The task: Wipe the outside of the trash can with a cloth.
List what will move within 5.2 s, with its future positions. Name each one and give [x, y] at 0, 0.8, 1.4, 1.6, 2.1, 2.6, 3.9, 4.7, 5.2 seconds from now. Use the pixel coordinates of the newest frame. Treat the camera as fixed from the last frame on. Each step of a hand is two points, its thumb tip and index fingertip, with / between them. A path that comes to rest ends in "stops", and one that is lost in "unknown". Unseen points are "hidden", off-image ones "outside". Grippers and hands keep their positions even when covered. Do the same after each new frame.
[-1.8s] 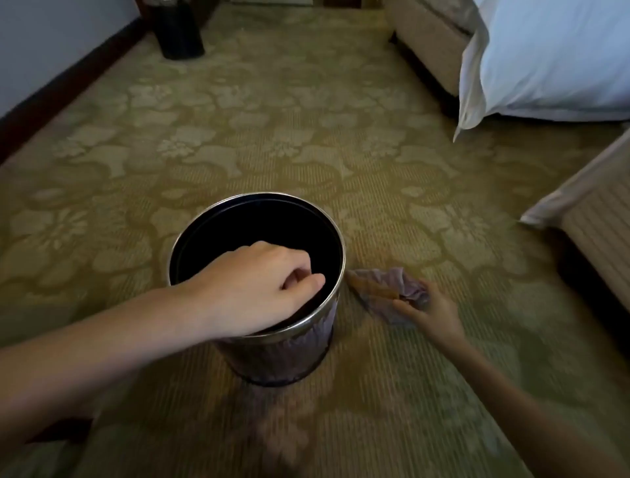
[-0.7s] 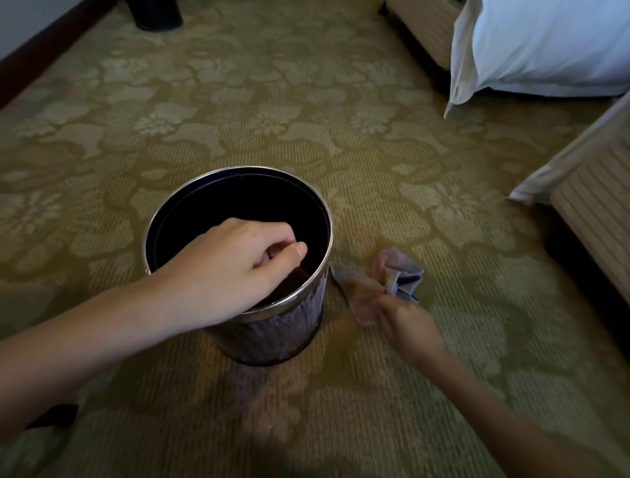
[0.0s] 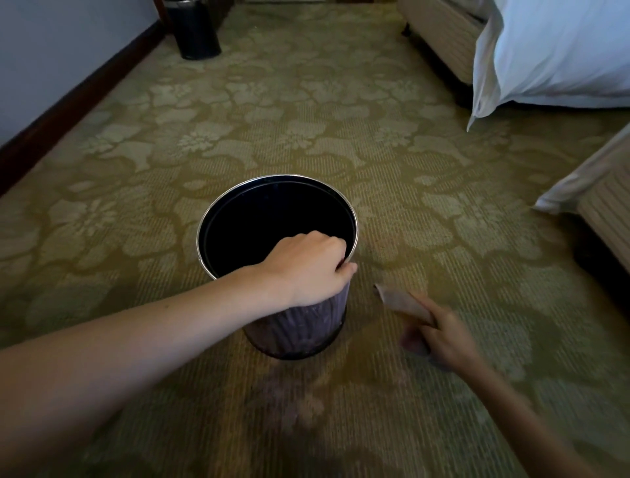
black trash can with silver rim and pink smears: [283, 268] [338, 252] [304, 268] [299, 270] [301, 271] [299, 273] [295, 271] [337, 245] [349, 258]
purple-grey cleaning cloth: [411, 318] [472, 328] [410, 314] [398, 305] [421, 236] [377, 235] [368, 270] [414, 251] [414, 281]
left hand: [362, 257]/[335, 267] [278, 178]/[284, 203] [216, 242]/[227, 265] [212, 252]/[217, 278] [212, 230]/[219, 255] [213, 236]/[215, 260] [212, 236]/[219, 256] [260, 236]/[273, 256] [272, 250]/[292, 271]
right hand: [419, 330]/[403, 298] [461, 292]/[456, 295] [403, 286]/[396, 280] [392, 274]/[386, 276] [404, 230]/[414, 221] [360, 233]/[372, 212] [360, 246]/[358, 235] [423, 215]/[414, 208] [414, 244]/[416, 227]

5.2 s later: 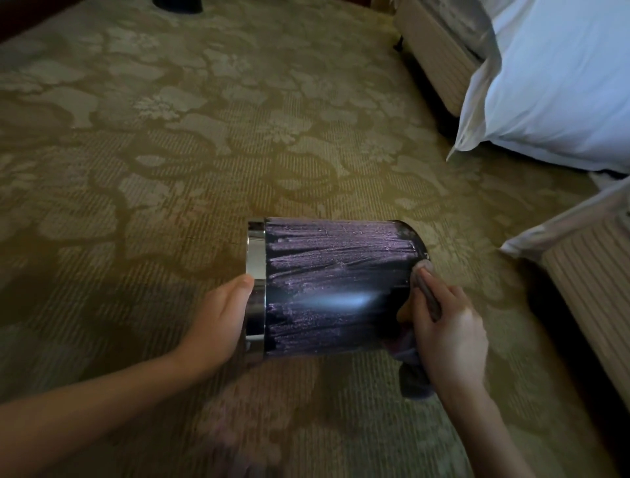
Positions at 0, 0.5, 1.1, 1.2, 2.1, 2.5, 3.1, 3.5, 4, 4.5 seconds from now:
black trash can with silver rim and pink smears: [337, 289] [336, 290] [338, 292] [337, 292] [338, 302] [343, 306] [344, 316] stops
purple-grey cleaning cloth: [413, 333] [343, 348] [392, 352] [422, 349] [427, 361] [268, 413] [339, 413] [412, 384] [262, 399] [314, 393]
left hand: [251, 273]/[271, 300] [248, 279]/[271, 301] [250, 281]/[272, 310] [249, 281]/[271, 313] [249, 303]/[272, 336] [257, 308]/[273, 342] [259, 331]/[272, 373] [254, 331]/[272, 375] [249, 334]/[272, 351] [250, 361]/[269, 364]
right hand: [416, 289]/[418, 269] [335, 277]/[334, 262] [391, 278]/[389, 261] [414, 275]/[413, 263] [416, 291]/[414, 276] [269, 329]/[263, 296] [320, 322]/[321, 288] [411, 311]/[411, 278] [250, 340]/[252, 294] [307, 304]/[307, 284]

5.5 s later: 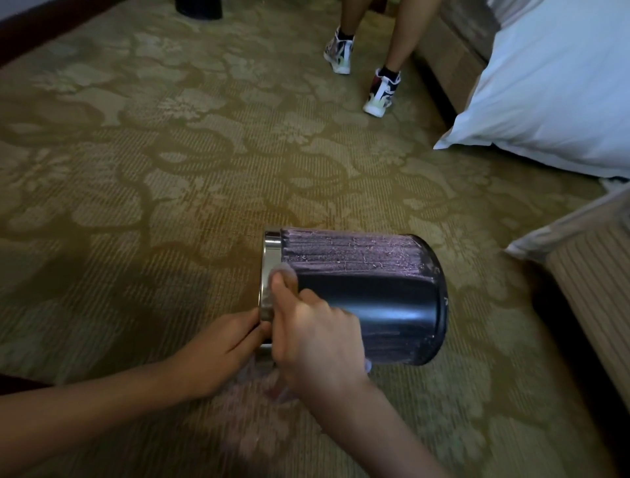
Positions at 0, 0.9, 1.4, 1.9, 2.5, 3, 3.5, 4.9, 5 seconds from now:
black trash can with silver rim and pink smears: [352, 299] [352, 304] [349, 306] [354, 304] [351, 310] [351, 310] [348, 308] stops
purple-grey cleaning cloth: [285, 375] [271, 382] [438, 359] [296, 372] [437, 364] [437, 364] [439, 379] [410, 357] [358, 367]
left hand: [272, 323]/[279, 337] [277, 334]/[280, 340] [275, 340]/[264, 365] [276, 352]/[281, 350] [283, 329]/[279, 351] [281, 320]/[285, 340] [277, 319]/[280, 349] [280, 322]/[270, 349] [281, 323]/[278, 347]
right hand: [285, 311]/[282, 275] [266, 305]/[262, 268] [428, 280]/[425, 274] [286, 299]/[285, 271] [430, 282]/[425, 277] [436, 292]/[431, 279] [435, 311]/[430, 293] [397, 280]/[394, 269] [331, 287]/[327, 271]

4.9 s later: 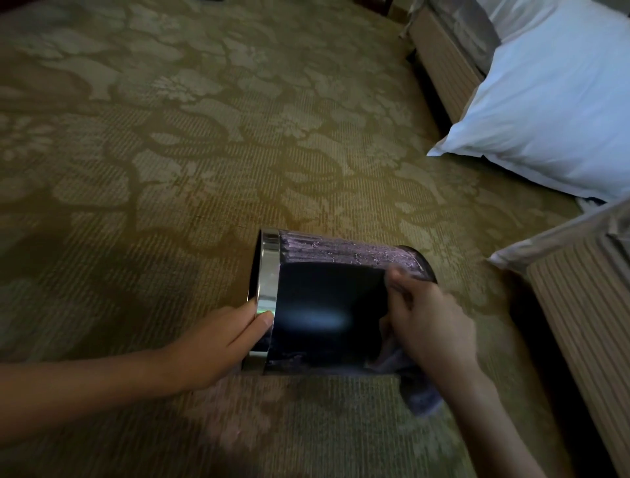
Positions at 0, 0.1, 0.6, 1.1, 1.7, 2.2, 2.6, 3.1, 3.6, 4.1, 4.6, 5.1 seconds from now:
black trash can with silver rim and pink smears: [340, 307] [340, 307] [337, 309] [341, 312] [343, 315] [345, 320] [340, 321] [344, 326] [343, 326] [346, 330] [342, 338] [348, 338]
purple-grey cleaning cloth: [399, 357] [349, 364] [382, 358] [321, 375] [427, 366] [291, 373] [428, 368] [284, 368] [431, 369] [282, 372] [432, 384] [285, 381]
left hand: [272, 315]/[261, 342] [275, 316]/[269, 340] [271, 320]/[263, 347] [277, 323]/[279, 342] [274, 310]/[284, 314] [270, 303]/[291, 298] [271, 305]/[283, 316] [269, 306]/[286, 308] [270, 312]/[280, 325] [269, 324]/[280, 320] [276, 347]/[291, 352] [268, 337]/[280, 346]
right hand: [391, 280]/[388, 270] [326, 284]/[323, 267] [382, 277]/[378, 269] [313, 289]/[312, 269] [423, 287]/[418, 280] [272, 287]/[271, 275] [423, 292]/[420, 285] [279, 279]/[277, 275] [424, 291]/[419, 283] [272, 282]/[270, 272] [430, 308]/[423, 293] [287, 297]/[289, 280]

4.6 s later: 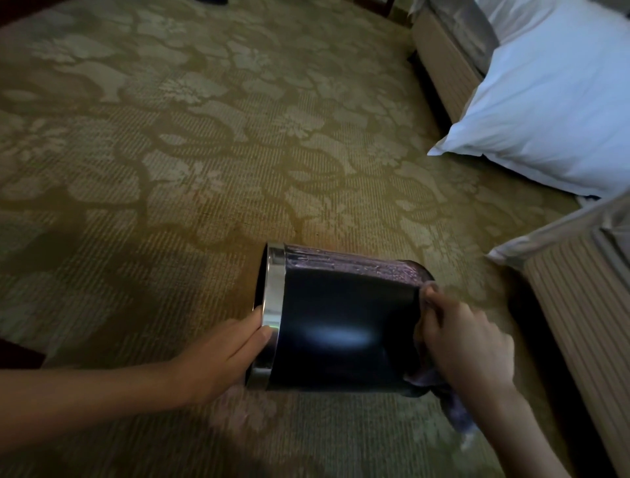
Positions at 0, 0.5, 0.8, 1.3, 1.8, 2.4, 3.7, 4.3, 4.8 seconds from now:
black trash can with silver rim and pink smears: [345, 321] [350, 322] [342, 320] [343, 326] [343, 296] [339, 283] stops
purple-grey cleaning cloth: [429, 367] [292, 362] [439, 356] [444, 360] [430, 318] [353, 334] [356, 345] [273, 345] [407, 333]
left hand: [284, 329]/[298, 335] [276, 320]/[287, 330] [271, 320]/[274, 348] [270, 277]/[270, 294] [274, 245]/[276, 262] [272, 268]/[271, 283] [271, 272]/[274, 289] [260, 263]/[263, 281] [264, 259]/[260, 277]
right hand: [427, 296]/[421, 283] [293, 285]/[295, 270] [427, 285]/[423, 288] [431, 302]/[420, 293] [440, 266]/[428, 259] [354, 285]/[349, 266] [365, 273]/[367, 266] [278, 276]/[280, 260] [413, 275]/[413, 269]

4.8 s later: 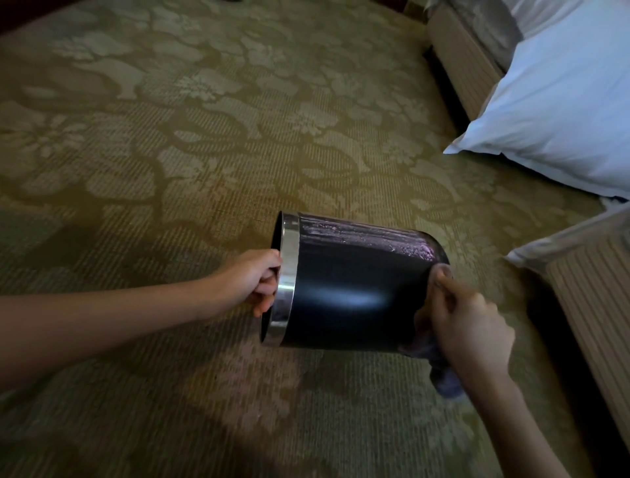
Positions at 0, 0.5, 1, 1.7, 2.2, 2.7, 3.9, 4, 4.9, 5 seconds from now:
black trash can with silver rim and pink smears: [356, 285] [359, 292] [360, 294] [363, 300] [364, 304] [363, 304] [362, 311] stops
purple-grey cleaning cloth: [427, 337] [307, 336] [434, 343] [430, 352] [337, 345] [453, 352] [436, 355] [393, 352] [441, 354] [416, 350]
left hand: [281, 258]/[277, 276] [292, 276]/[294, 292] [291, 283]/[302, 296] [292, 298]/[310, 311] [289, 304]/[303, 323] [291, 302]/[308, 321] [285, 321]/[299, 341] [285, 322]/[299, 339] [286, 329]/[293, 354] [285, 327]/[293, 352]
right hand: [435, 277]/[433, 271] [305, 265]/[304, 254] [434, 277]/[430, 270] [431, 280]/[427, 277] [328, 271]/[325, 268] [443, 281]/[438, 278] [431, 283]/[425, 283] [392, 278]/[388, 281] [439, 284]/[431, 283] [416, 277]/[409, 280]

